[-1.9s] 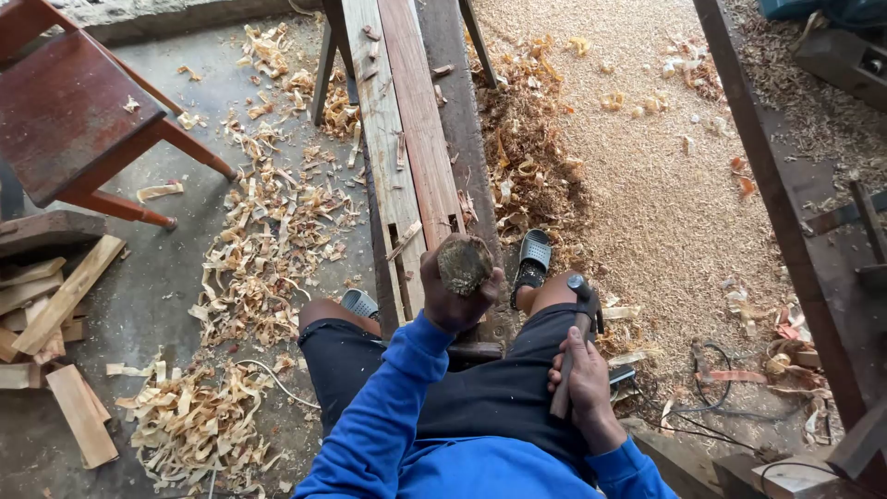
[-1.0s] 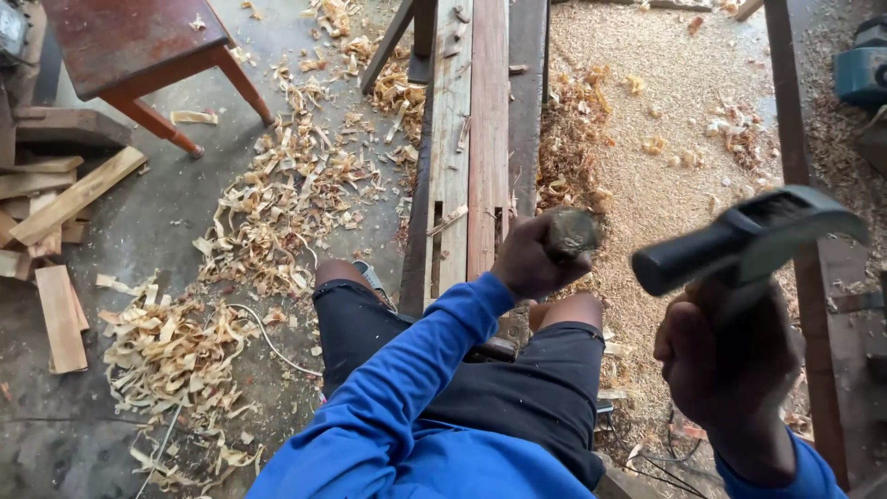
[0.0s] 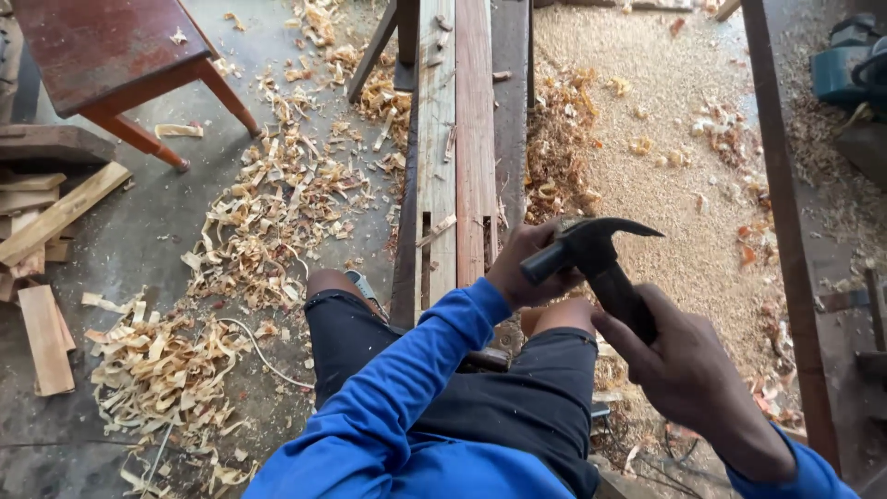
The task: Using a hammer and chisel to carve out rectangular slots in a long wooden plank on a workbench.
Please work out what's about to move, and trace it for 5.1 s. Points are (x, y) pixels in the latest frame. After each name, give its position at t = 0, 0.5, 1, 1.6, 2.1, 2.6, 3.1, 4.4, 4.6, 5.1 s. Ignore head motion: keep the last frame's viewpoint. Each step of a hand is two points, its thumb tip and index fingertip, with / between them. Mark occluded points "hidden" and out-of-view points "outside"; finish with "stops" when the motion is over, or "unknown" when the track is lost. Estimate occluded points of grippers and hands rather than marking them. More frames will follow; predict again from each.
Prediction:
claw hammer: (610, 281) (624, 295) (641, 342) (651, 322) (594, 283) (626, 318) (657, 366) (615, 295) (637, 322) (650, 311)
wide chisel with thick worn wooden handle: (557, 243) (486, 249) (496, 264) (509, 270) (521, 268) (445, 283) (496, 278) (447, 260) (469, 301) (490, 265)
left hand: (588, 274)/(573, 242) (522, 253)/(507, 252) (534, 279)/(522, 267) (547, 290)/(533, 273) (558, 284)/(545, 268) (465, 291)/(462, 280) (533, 288)/(524, 263) (471, 253)/(465, 252) (506, 289)/(495, 273) (524, 270)/(515, 247)
right hand: (595, 315)/(618, 321) (603, 329)/(618, 332) (624, 361)/(612, 361) (630, 345)/(618, 336) (588, 326)/(603, 306) (607, 350)/(615, 348) (639, 382)/(625, 381) (597, 332)/(607, 327) (617, 345)/(611, 346) (629, 333)/(622, 331)

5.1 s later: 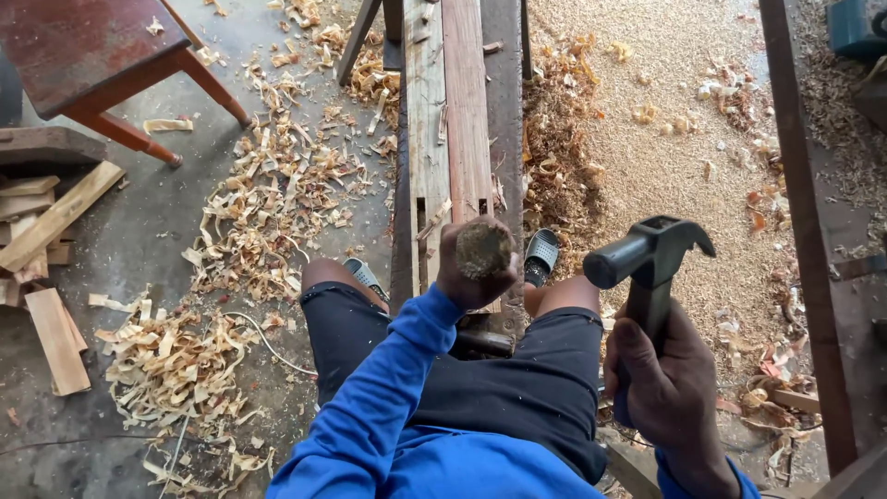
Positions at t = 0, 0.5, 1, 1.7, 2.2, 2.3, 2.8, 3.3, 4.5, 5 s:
claw hammer: (649, 298) (582, 227) (707, 235) (748, 269) (604, 340) (604, 345) (641, 357) (682, 329) (606, 304) (704, 306)
wide chisel with thick worn wooden handle: (481, 256) (485, 229) (520, 222) (523, 230) (416, 266) (421, 261) (490, 285) (496, 260) (444, 253) (539, 241)
left hand: (517, 259)/(506, 237) (524, 239)/(516, 216) (549, 245)/(541, 204) (547, 250)/(539, 212) (436, 264)/(432, 256) (439, 252)/(434, 243) (530, 300)/(516, 266) (539, 275)/(520, 253) (473, 262)/(472, 246) (568, 262)/(559, 225)
right hand: (627, 323)/(620, 320) (571, 269)/(599, 267) (660, 265)/(672, 261) (682, 301)/(672, 322) (587, 355)/(581, 359) (590, 360)/(583, 370) (625, 378)/(612, 380) (651, 355)/(642, 340) (583, 340)/(609, 340) (657, 335)/(658, 313)

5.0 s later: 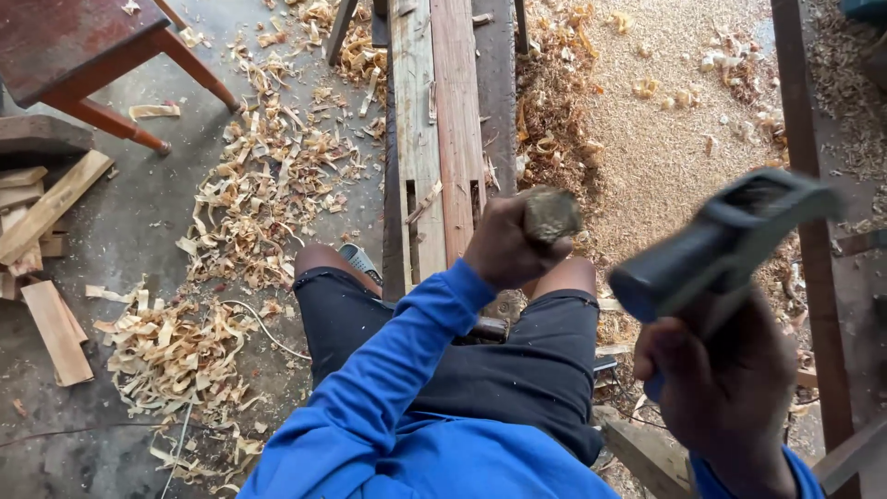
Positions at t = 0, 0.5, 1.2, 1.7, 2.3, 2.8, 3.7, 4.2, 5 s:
claw hammer: (721, 291) (653, 229) (636, 311) (645, 281) (617, 241) (685, 259) (531, 210) (559, 202) (544, 236)
wide chisel with thick worn wooden handle: (543, 222) (548, 223) (480, 282) (495, 229) (505, 221) (484, 194) (477, 202) (501, 199) (476, 210)
left hand: (573, 244)/(565, 205) (577, 244)/(573, 199) (522, 300)/(512, 266) (537, 245)/(521, 222) (541, 238)/(529, 205) (523, 207)/(510, 198) (517, 214)/(505, 188) (530, 215)/(524, 190) (510, 210)/(504, 190)
right hand: (669, 321)/(670, 298) (630, 273)/(631, 277) (617, 340)/(609, 340) (623, 312)/(619, 311) (599, 286)/(613, 275) (657, 295)/(653, 285) (535, 234)/(557, 216) (549, 236)/(577, 234) (529, 261)/(553, 261)

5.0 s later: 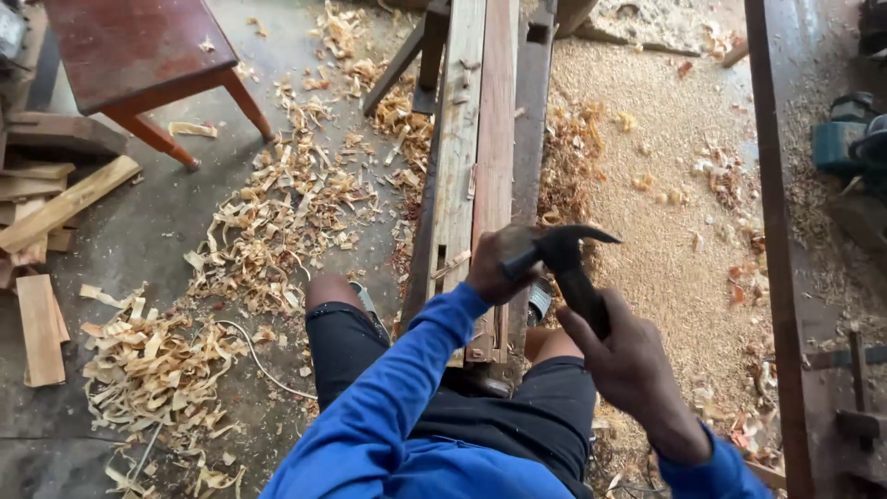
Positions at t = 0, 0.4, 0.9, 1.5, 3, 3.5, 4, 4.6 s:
claw hammer: (578, 288) (602, 376) (611, 390) (600, 381) (608, 393) (606, 392) (606, 387) (602, 393)
wide chisel with thick worn wooden handle: (513, 255) (460, 262) (507, 212) (512, 230) (531, 203) (496, 160) stops
narrow chisel with dark wooden handle: (481, 384) (481, 384) (481, 384) (481, 384) (481, 384) (481, 384) (504, 375) (495, 216)
left hand: (545, 260)/(541, 241) (476, 264)/(470, 256) (528, 199)/(529, 205) (539, 233)/(531, 238) (577, 228)/(572, 216) (483, 211)/(508, 202) (499, 376)/(514, 348) (515, 178)/(496, 169)
right hand: (563, 310)/(584, 312) (592, 384)/(583, 402) (598, 401)/(588, 417) (590, 389)/(581, 404) (597, 396)/(587, 416) (605, 393)/(587, 408) stops

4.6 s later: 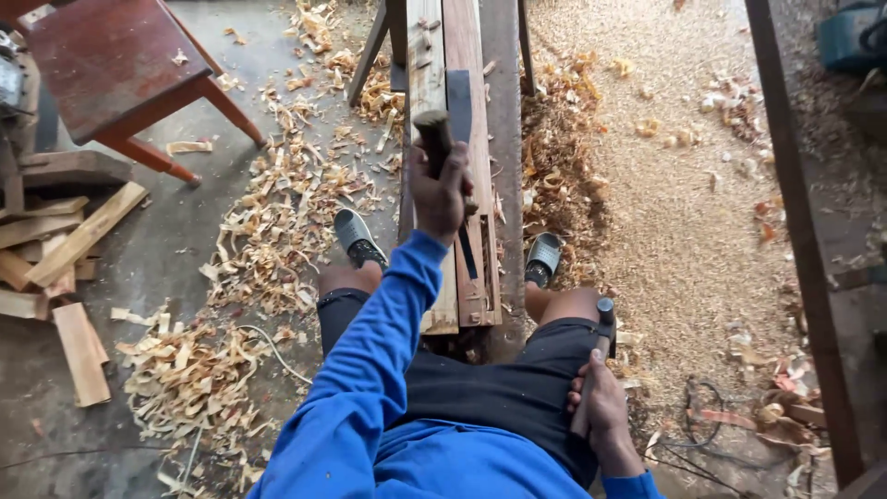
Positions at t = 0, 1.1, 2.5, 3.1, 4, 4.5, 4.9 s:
claw hammer: (597, 353) (517, 38) (516, 125) (613, 342) (595, 364) (592, 314) (520, 149)
narrow chisel with dark wooden handle: (449, 191) (472, 145) (484, 179) (497, 215) (477, 240) (483, 199) (486, 198)
left hand: (460, 150)/(444, 144) (497, 147)/(483, 139) (501, 155)/(489, 159) (500, 235)/(461, 192) (502, 208)/(486, 201) (500, 170)/(499, 189) (502, 167)/(504, 184)
right hand: (598, 353)/(583, 373) (505, 61)/(521, 62) (501, 128)/(517, 133) (600, 346)/(605, 363) (590, 360)/(588, 376) (582, 315)/(587, 326) (507, 148)/(531, 157)

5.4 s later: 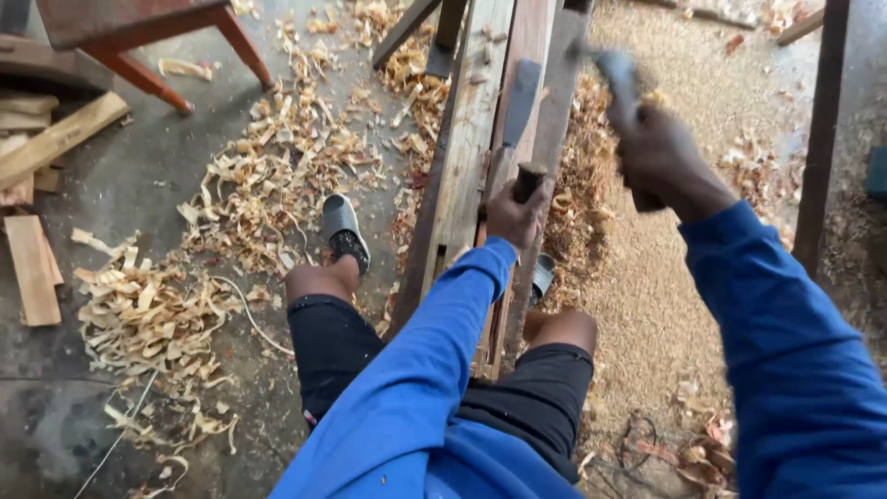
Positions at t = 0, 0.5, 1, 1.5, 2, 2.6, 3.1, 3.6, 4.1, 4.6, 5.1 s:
claw hammer: (626, 111) (565, 199) (520, 333) (524, 328) (528, 327) (537, 336) (539, 332) (671, 217) (621, 78) (570, 179) (594, 155)
narrow chisel with dark wooden handle: (521, 211) (517, 222) (527, 263) (452, 297) (420, 265) (460, 264) (507, 235) (521, 205) (522, 204) (523, 208) (524, 226)
left hand: (548, 189)/(539, 202) (550, 196)/(538, 207) (560, 264)/(546, 255) (512, 339)/(504, 303) (484, 257)/(479, 240) (514, 261)/(511, 248) (549, 212)/(524, 216) (563, 185)/(537, 189) (551, 184)/(530, 195) (559, 188)/(531, 200) (557, 203)/(537, 211)
right hand: (597, 123)/(608, 143) (575, 177)/(585, 190) (501, 331)/(511, 339) (507, 326)/(518, 329) (511, 322)/(516, 330) (522, 328)/(521, 337) (519, 332)/(522, 337) (638, 239)/(645, 238) (600, 84)/(615, 93) (571, 156)/(591, 165) (580, 186)/(599, 189)

